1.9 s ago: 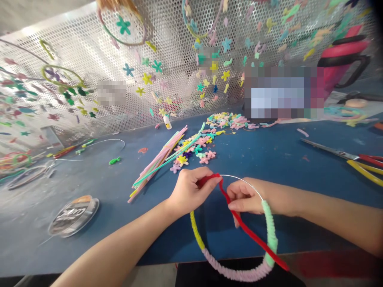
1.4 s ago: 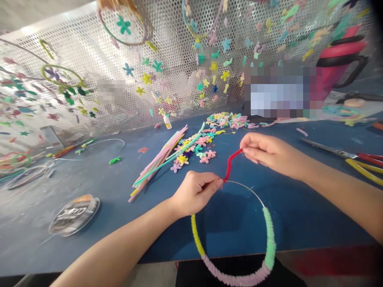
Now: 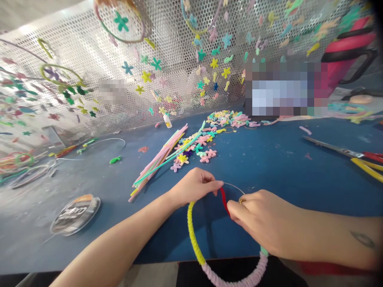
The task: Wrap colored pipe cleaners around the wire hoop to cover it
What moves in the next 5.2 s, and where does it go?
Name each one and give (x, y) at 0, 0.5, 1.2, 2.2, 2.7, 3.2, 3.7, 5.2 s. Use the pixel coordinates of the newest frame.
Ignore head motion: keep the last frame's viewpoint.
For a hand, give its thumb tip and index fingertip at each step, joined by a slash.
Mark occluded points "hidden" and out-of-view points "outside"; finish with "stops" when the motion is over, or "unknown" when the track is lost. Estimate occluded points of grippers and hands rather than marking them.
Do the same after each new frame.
wire hoop with pastel wrapping: (227, 234) (227, 220) (228, 221) (228, 236) (229, 236) (227, 231) (226, 227) (229, 228)
red pipe cleaner: (226, 203) (244, 209) (232, 158) (229, 203) (239, 225) (229, 170) (232, 184) (242, 181)
left hand: (225, 184)/(215, 195) (216, 173)/(214, 189) (217, 170)/(219, 185) (231, 187)/(217, 198) (227, 185)/(214, 195) (221, 176)/(221, 193) (221, 175)/(217, 191) (222, 175)/(213, 193)
right hand: (249, 223)/(243, 225) (230, 175)/(226, 186) (233, 155)/(238, 168) (244, 227)/(242, 230) (232, 192)/(236, 200) (233, 169)/(237, 184) (248, 189)/(255, 204) (235, 179)/(238, 181)

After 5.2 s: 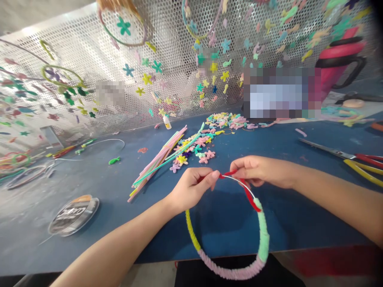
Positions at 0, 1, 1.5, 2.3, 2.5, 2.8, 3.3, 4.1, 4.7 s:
wire hoop with pastel wrapping: (226, 225) (224, 228) (223, 235) (221, 214) (226, 224) (228, 234) (224, 235) (226, 227) (227, 226)
red pipe cleaner: (239, 180) (228, 189) (227, 195) (228, 199) (234, 208) (226, 185) (229, 174) (223, 194) (222, 190)
left hand: (220, 174)/(211, 192) (221, 178)/(211, 194) (231, 189)/(219, 197) (215, 170)/(208, 184) (218, 174)/(212, 187) (217, 174)/(213, 189) (224, 181)/(217, 195) (225, 184)/(210, 192) (224, 182)/(210, 190)
right hand: (232, 178)/(235, 180) (247, 214)/(242, 220) (240, 221)/(233, 224) (225, 189)/(232, 207) (224, 196)/(231, 231) (224, 183)/(230, 196) (236, 164)/(241, 180) (240, 211)/(238, 214) (226, 200)/(226, 207)

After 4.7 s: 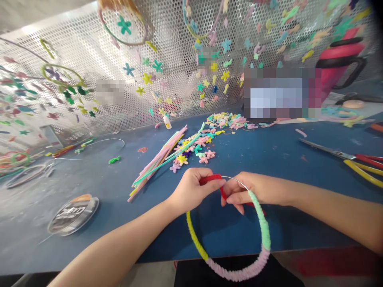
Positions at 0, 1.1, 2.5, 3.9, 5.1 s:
wire hoop with pastel wrapping: (227, 226) (226, 226) (226, 237) (226, 232) (226, 229)
red pipe cleaner: (223, 191) (225, 184) (233, 179) (226, 193) (226, 186)
left hand: (225, 182)/(210, 190) (220, 177)/(216, 193) (224, 184)/(209, 198) (227, 187)/(202, 193) (216, 182)/(221, 190)
right hand: (226, 201)/(226, 207) (238, 201)/(239, 209) (239, 175)/(243, 183) (229, 205)/(234, 216) (237, 200)/(243, 209)

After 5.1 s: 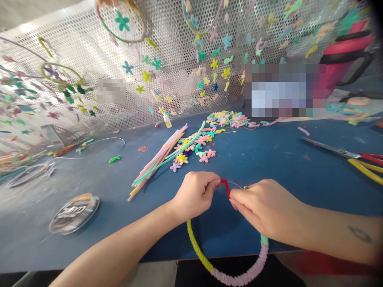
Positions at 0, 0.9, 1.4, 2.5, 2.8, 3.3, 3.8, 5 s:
red pipe cleaner: (227, 186) (231, 199) (230, 176) (229, 194) (228, 191) (232, 177) (231, 187) (235, 179)
left hand: (217, 182)/(222, 190) (227, 187)/(218, 195) (226, 185)/(217, 196) (230, 189)/(208, 193) (228, 188)/(207, 193) (223, 182)/(209, 194) stops
right hand: (239, 200)/(244, 210) (236, 180)/(240, 187) (234, 176)/(239, 183) (236, 197)/(250, 206) (232, 198)/(230, 201) (238, 171)/(248, 179) (250, 203)/(247, 213) (241, 176)/(251, 188)

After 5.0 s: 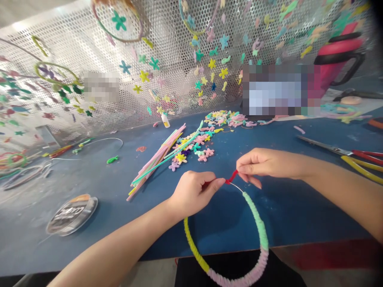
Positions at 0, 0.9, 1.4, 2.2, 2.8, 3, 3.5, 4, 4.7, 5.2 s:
wire hoop with pastel wrapping: (225, 233) (226, 234) (223, 238) (227, 243) (226, 233) (226, 233) (228, 235) (227, 230) (229, 234) (230, 235)
red pipe cleaner: (232, 176) (223, 184) (224, 195) (225, 182) (224, 187) (222, 188) (224, 192) (226, 180) (219, 184) (218, 182)
left hand: (223, 181)/(206, 193) (219, 172)/(213, 195) (226, 188)/(215, 199) (223, 184)/(215, 201) (223, 179)/(213, 195) (227, 185)/(214, 195) (225, 185)/(215, 196) (225, 182)/(214, 195) (228, 188)/(212, 197) (226, 186)/(212, 195)
right hand: (238, 173)/(247, 185) (255, 203)/(244, 207) (232, 199)/(239, 203) (227, 177)/(233, 188) (242, 200)/(235, 202) (237, 205)/(235, 203) (227, 200)/(233, 213) (236, 180)/(246, 193) (234, 208)/(242, 211) (226, 189)/(236, 199)

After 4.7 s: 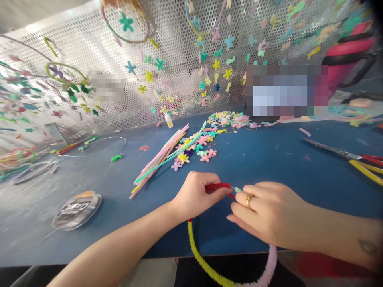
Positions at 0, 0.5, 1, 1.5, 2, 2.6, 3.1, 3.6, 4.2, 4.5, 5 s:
wire hoop with pastel wrapping: (232, 237) (233, 238) (231, 235) (232, 237) (231, 237) (234, 238) (234, 239) (234, 237) (234, 238) (237, 241) (239, 248)
red pipe cleaner: (223, 186) (221, 184) (229, 186) (230, 188) (229, 189) (224, 186) (225, 185) (226, 186) (227, 187) (228, 189) (230, 192)
left hand: (231, 190)/(215, 198) (230, 188)/(215, 197) (227, 185)/(211, 197) (227, 186)/(211, 198) (226, 185)/(219, 199) (217, 179)/(228, 193) (220, 184)/(220, 196) (224, 185)/(224, 193) (224, 184)/(220, 196) (223, 185)/(222, 196) (224, 189)/(224, 198)
right hand: (237, 210)/(245, 214) (230, 191)/(239, 202) (242, 197)/(243, 201) (235, 198)/(247, 204) (230, 196)/(230, 200) (232, 197)/(233, 204) (232, 187)/(241, 199) (230, 186)/(238, 200) (229, 181)/(240, 198) (231, 197)/(240, 210) (230, 199)/(235, 213)

